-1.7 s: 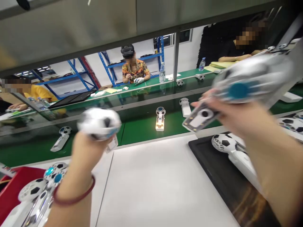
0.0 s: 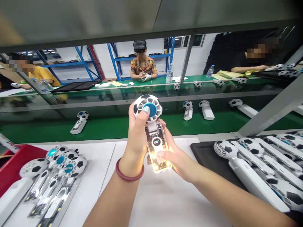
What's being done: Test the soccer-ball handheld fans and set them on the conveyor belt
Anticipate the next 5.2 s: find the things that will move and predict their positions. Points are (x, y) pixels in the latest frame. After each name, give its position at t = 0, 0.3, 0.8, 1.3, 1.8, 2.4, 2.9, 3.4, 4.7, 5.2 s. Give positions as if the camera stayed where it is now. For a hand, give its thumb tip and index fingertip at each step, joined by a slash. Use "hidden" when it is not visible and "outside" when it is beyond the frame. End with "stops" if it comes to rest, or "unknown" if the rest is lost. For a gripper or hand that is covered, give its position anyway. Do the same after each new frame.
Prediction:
soccer-ball handheld fan: (154, 132) (154, 132) (154, 133) (153, 134) (154, 134) (164, 140) (179, 125) (187, 115) (193, 97) hidden
soccer-ball handheld fan: (80, 122) (80, 122) (80, 122) (80, 122) (80, 122) (80, 122) (80, 122) (110, 120) (242, 92) (216, 120)
left hand: (147, 108)/(145, 101) (148, 108)/(145, 101) (147, 109)/(150, 105) (141, 107)/(148, 105) (141, 108)/(150, 108) (167, 118)/(160, 108) (135, 107)/(138, 105) (119, 131)/(116, 126) (179, 138)/(199, 132) (203, 136)/(188, 115)
right hand: (156, 152)/(155, 121) (155, 150)/(155, 120) (157, 149)/(155, 122) (158, 155)/(157, 121) (160, 154)/(159, 122) (165, 155)/(151, 128) unknown

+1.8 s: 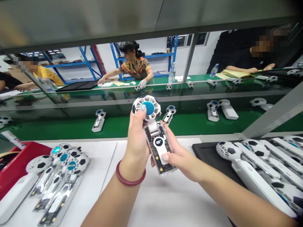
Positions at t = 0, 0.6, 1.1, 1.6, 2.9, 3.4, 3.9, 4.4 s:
soccer-ball handheld fan: (154, 134) (165, 140) (180, 126) (190, 116) (195, 97) hidden hidden hidden
soccer-ball handheld fan: (99, 120) (99, 120) (99, 120) (112, 119) (242, 93) (215, 122) (243, 118) (230, 124)
left hand: (142, 107)/(151, 108) (168, 118)/(161, 108) (136, 107)/(139, 105) (121, 130)/(117, 126) (180, 138)/(200, 133) (204, 137)/(189, 115) unknown
right hand: (160, 154)/(160, 122) (165, 155)/(152, 128) unknown

